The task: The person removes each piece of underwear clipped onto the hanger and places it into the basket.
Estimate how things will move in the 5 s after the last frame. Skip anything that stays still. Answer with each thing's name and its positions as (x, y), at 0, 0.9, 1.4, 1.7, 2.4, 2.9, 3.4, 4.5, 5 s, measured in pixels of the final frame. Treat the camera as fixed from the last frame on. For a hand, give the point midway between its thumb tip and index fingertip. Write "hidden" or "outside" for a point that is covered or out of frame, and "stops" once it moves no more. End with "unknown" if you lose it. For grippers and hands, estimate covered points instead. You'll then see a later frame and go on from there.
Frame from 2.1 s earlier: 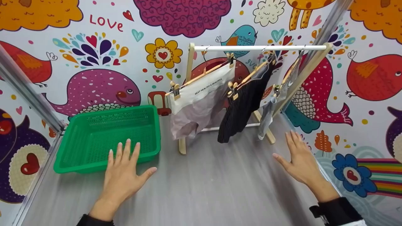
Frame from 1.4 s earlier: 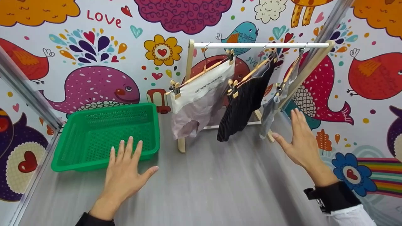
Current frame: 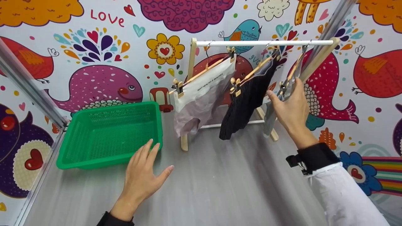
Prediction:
gray underwear: (274, 110) (280, 97) (286, 93) (293, 93) (299, 116) (301, 127) (301, 136) (277, 170) (265, 170)
wooden clip hanger: (294, 69) (295, 68) (302, 65) (309, 67) (316, 91) (321, 105) (324, 114) (288, 143) (274, 144)
left hand: (165, 158) (167, 161) (166, 161) (166, 161) (170, 159) (178, 160) (186, 161) (186, 151) (195, 145)
right hand: (282, 87) (297, 88) (309, 84) (317, 90) (334, 120) (346, 140) (356, 151) (339, 162) (326, 159)

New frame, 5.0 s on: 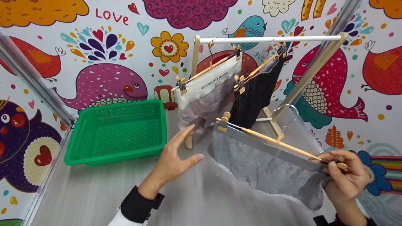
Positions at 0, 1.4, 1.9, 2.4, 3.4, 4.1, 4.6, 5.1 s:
gray underwear: (269, 168) (238, 177) (233, 175) (230, 174) (228, 172) (183, 199) (188, 198) (189, 199)
wooden clip hanger: (278, 142) (239, 153) (234, 151) (231, 152) (230, 151) (230, 150) (232, 152) (234, 155)
left hand: (198, 143) (212, 158) (207, 159) (204, 160) (202, 160) (202, 161) (204, 161) (205, 163)
right hand: (331, 157) (284, 153) (276, 150) (274, 146) (272, 144) (271, 142) (262, 149) (258, 159)

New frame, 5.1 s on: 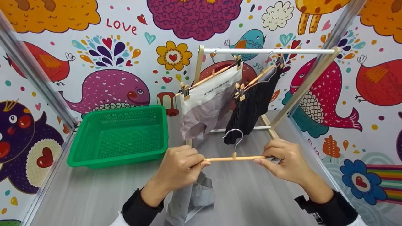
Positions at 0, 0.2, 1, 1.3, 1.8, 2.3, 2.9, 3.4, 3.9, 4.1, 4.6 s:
gray underwear: (190, 200) (190, 200) (199, 189) (200, 189) (200, 190) (196, 191) (191, 197) stops
wooden clip hanger: (234, 158) (237, 158) (244, 155) (244, 155) (243, 156) (243, 155) (242, 155) (245, 154) (251, 147) (252, 145) (256, 140)
left hand: (207, 166) (209, 166) (201, 154) (200, 155) (200, 157) (200, 156) (199, 155) (197, 153) (197, 162) (197, 166) (195, 178)
right hand: (257, 163) (260, 164) (269, 162) (269, 163) (268, 164) (268, 164) (267, 164) (272, 164) (278, 161) (280, 159) (283, 157)

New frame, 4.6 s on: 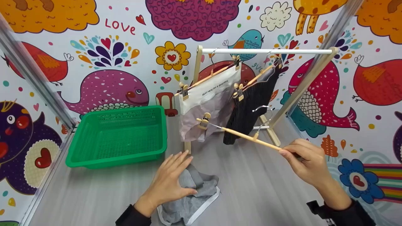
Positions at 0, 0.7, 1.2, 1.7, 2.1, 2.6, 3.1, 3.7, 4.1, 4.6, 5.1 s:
gray underwear: (191, 198) (191, 198) (194, 195) (193, 195) (189, 191) (186, 188) (181, 187) (180, 181) (176, 176) (174, 170) (174, 168)
wooden clip hanger: (254, 139) (259, 135) (263, 127) (279, 112) (291, 106) (300, 100) (308, 91) (310, 86) (310, 83) (311, 76) (308, 74)
left hand: (194, 178) (192, 189) (192, 194) (190, 194) (185, 190) (181, 184) (176, 176) (173, 169) (168, 164) (167, 157) (167, 157)
right hand: (282, 156) (286, 153) (288, 147) (303, 136) (314, 132) (321, 125) (327, 116) (330, 109) (329, 103) (330, 95) (325, 94)

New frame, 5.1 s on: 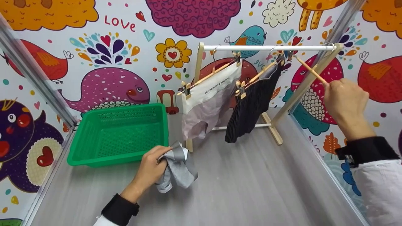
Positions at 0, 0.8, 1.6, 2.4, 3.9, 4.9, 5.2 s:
gray underwear: (176, 168) (173, 168) (163, 158) (138, 144) (106, 129) (117, 142) (117, 142)
left hand: (169, 155) (164, 156) (149, 146) (120, 133) (85, 124) (92, 120) (97, 121)
right hand: (329, 91) (321, 92) (320, 103) (322, 111) (297, 140) (289, 134) (284, 130)

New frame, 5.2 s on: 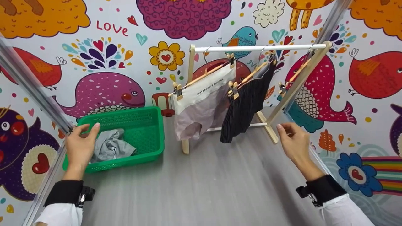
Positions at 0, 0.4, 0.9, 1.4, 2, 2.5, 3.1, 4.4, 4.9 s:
black pinstriped underwear: (247, 105) (247, 105) (247, 105) (247, 105) (247, 105) (261, 80) (250, 98) (263, 103) (267, 116)
wooden clip hanger: (252, 74) (252, 74) (252, 74) (252, 74) (252, 74) (255, 73) (259, 75) (273, 74) (274, 87)
left hand: (92, 126) (101, 127) (114, 130) (124, 136) (136, 142) (145, 151) (146, 153) (147, 151) (152, 152)
right hand: (278, 128) (271, 122) (254, 116) (242, 110) (231, 94) (235, 90) (261, 91) (288, 93) (298, 109)

